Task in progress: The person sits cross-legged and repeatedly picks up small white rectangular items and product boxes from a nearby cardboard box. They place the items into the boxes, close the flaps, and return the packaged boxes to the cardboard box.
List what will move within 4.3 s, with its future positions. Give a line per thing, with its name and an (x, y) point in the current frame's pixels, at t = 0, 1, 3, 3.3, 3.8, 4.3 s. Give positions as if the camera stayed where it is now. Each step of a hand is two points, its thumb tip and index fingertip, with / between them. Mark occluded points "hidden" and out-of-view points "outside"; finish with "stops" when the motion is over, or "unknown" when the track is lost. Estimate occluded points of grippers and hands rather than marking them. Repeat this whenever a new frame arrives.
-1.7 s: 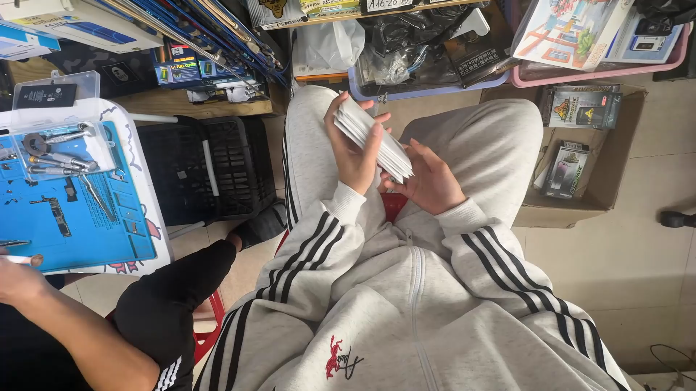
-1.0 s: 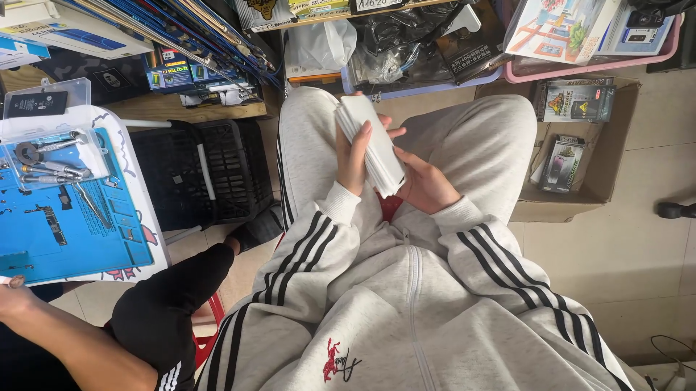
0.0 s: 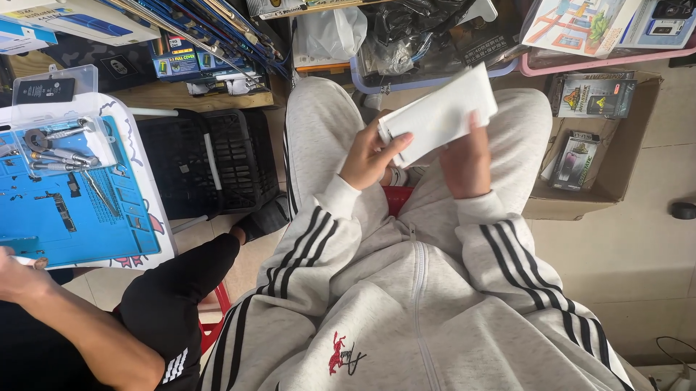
stack of white flat sleeves: (437, 115) (429, 131) (360, 134) (322, 140) (306, 142) (310, 143)
left hand: (410, 139)/(411, 127) (397, 133)/(405, 115) (323, 114)/(348, 101) (296, 121)/(324, 101) (287, 114)/(301, 89) (290, 114)/(308, 94)
right hand: (460, 112)/(451, 92) (470, 110)/(454, 90) outside (610, 167)/(611, 168) (548, 172)/(579, 175) (553, 172)/(581, 180)

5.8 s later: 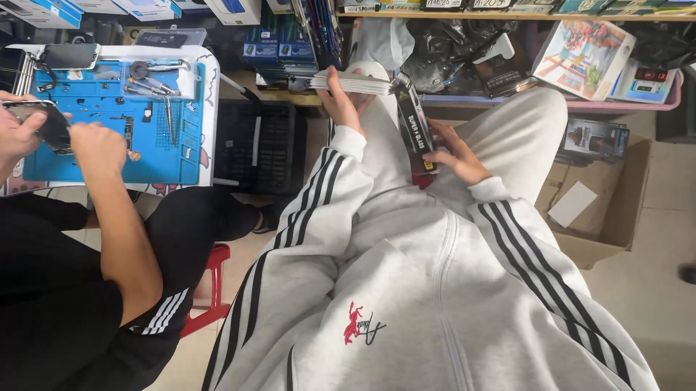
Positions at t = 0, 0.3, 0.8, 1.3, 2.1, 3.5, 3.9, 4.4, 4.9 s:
black screen protector box: (414, 125) (409, 129) (418, 125) (420, 125) (442, 96) (430, 111) (428, 112) (428, 114) (436, 109)
left hand: (331, 70)/(330, 69) (330, 69)/(330, 70) (333, 67)/(320, 57) (355, 65)/(349, 58) (407, 84)/(407, 72) (402, 78)/(397, 85) (400, 78)/(405, 77) (399, 79)/(403, 80) (403, 77)/(412, 65)
right hand: (427, 154)/(426, 119) (424, 159)/(421, 123) (442, 142)/(429, 116) (440, 135)/(428, 116) (475, 113)/(447, 109) (465, 118)/(440, 120) (462, 120)/(441, 121) (460, 119)/(436, 122) (471, 114)/(431, 113)

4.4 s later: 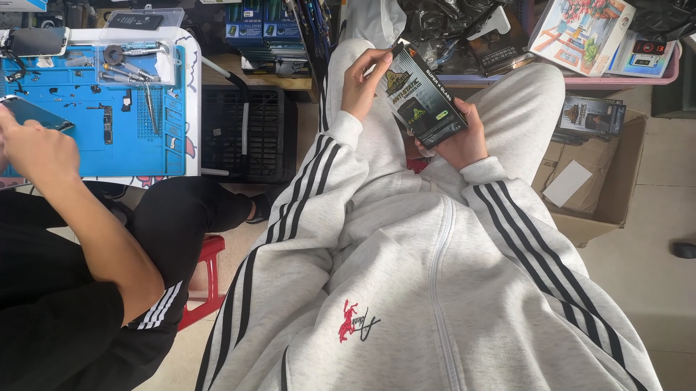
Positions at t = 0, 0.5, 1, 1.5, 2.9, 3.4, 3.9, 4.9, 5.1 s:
black screen protector box: (421, 95) (429, 88) (430, 86) (426, 88) (426, 83) (433, 79) (526, 97) (565, 184) (548, 165)
left hand: (390, 57)/(394, 59) (393, 55)/(403, 41) (391, 54)/(403, 38) (405, 61)/(405, 41) (432, 96)/(429, 55) (435, 78)/(422, 41) (497, 96)/(555, 101) (399, 93)/(396, 66) (399, 93)/(397, 66)
right hand: (454, 98)/(429, 102) (466, 92)/(424, 93) (466, 92)/(423, 93) (462, 93)/(428, 93) (417, 128)/(457, 75) (470, 88)/(464, 88) (527, 116)/(543, 85) (581, 178)/(575, 198) (553, 166)/(552, 182)

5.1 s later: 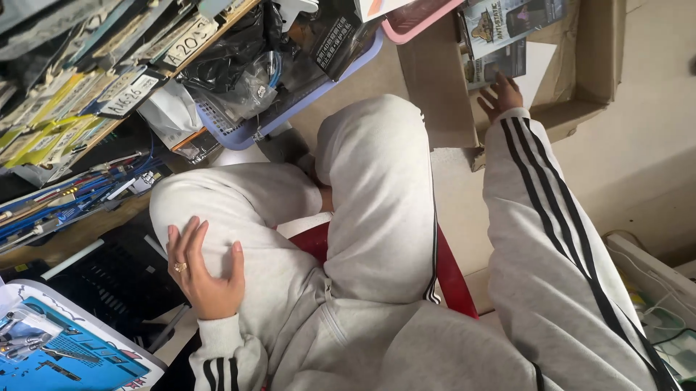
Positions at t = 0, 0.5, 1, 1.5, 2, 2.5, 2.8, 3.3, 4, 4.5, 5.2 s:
anti-static box with handwritten label: hidden hidden hidden hidden (64, 158) (63, 192) (48, 260) (81, 378) (104, 384) (129, 351) (124, 358)
left hand: (238, 243)/(209, 224) (232, 235)/(210, 220) (233, 243)/(221, 235) (227, 249)/(219, 228) (230, 244)/(232, 231) (230, 245)/(224, 228) (186, 252)/(167, 238) (117, 329)/(29, 374) (136, 309)/(65, 360) (167, 280)/(80, 326) (145, 295)/(71, 340)
right hand: (498, 69)/(509, 77) (490, 76)/(491, 71) (462, 54)/(463, 64) (98, 236)/(65, 218) (102, 153)/(55, 147) (96, 201)/(66, 200) (62, 255)/(22, 253) outside outside outside outside

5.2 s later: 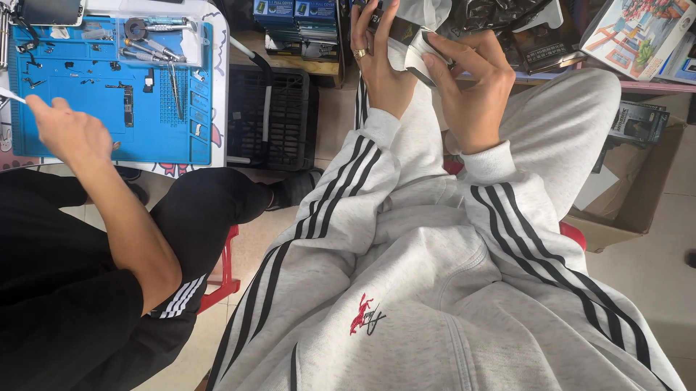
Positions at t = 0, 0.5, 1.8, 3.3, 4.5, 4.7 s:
anti-static box with handwritten label: (413, 46) (412, 48) (417, 44) (470, 65) (477, 84) (476, 82)
left hand: (417, 43)/(395, 7) (419, 39)/(387, 9) (435, 54)/(414, 10) (500, 94)/(473, 17) (515, 118)/(518, 50) (517, 122)/(516, 49)
right hand: (426, 52)/(432, 35) (421, 56)/(433, 36) (449, 59)/(442, 46) (480, 78)/(460, 63) (505, 133)/(482, 126) (486, 98)/(461, 93)

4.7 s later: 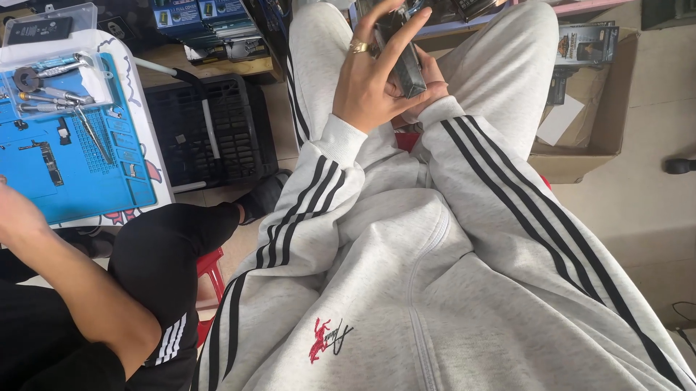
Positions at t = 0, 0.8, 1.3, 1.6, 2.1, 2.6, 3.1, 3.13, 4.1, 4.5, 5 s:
anti-static box with handwritten label: (400, 54) (377, 50) (275, 33) (286, 31) (370, 84) (396, 120) (365, 109) (365, 109) (363, 110) (365, 102) (507, 50)
stack of white flat sleeves: hidden hidden (405, 34) (411, 34) (419, 27) (388, 26) (368, 17) (368, 17) (366, 14) (336, 10) (321, 2)
left hand: (447, 91)/(423, 14) (401, 75)/(355, 7) (192, 45)/(194, 4) (214, 37)/(251, 1) (332, 24)/(358, 38) (400, 55)/(405, 52) (351, 40)/(341, 20) (350, 38)/(340, 19) (353, 44)/(340, 23) (320, 20)/(378, 40) (307, 21)/(316, 5)
right hand: (421, 65)/(394, 65) (405, 40)/(387, 40) (422, 30)/(409, 27) (426, 28)/(414, 24) (439, 22)/(427, 21) (420, 25)/(425, 18) (407, 23)/outside (407, 23)/outside (408, 21)/outside (369, 75)/(351, 74) (541, 60)/(540, 9)

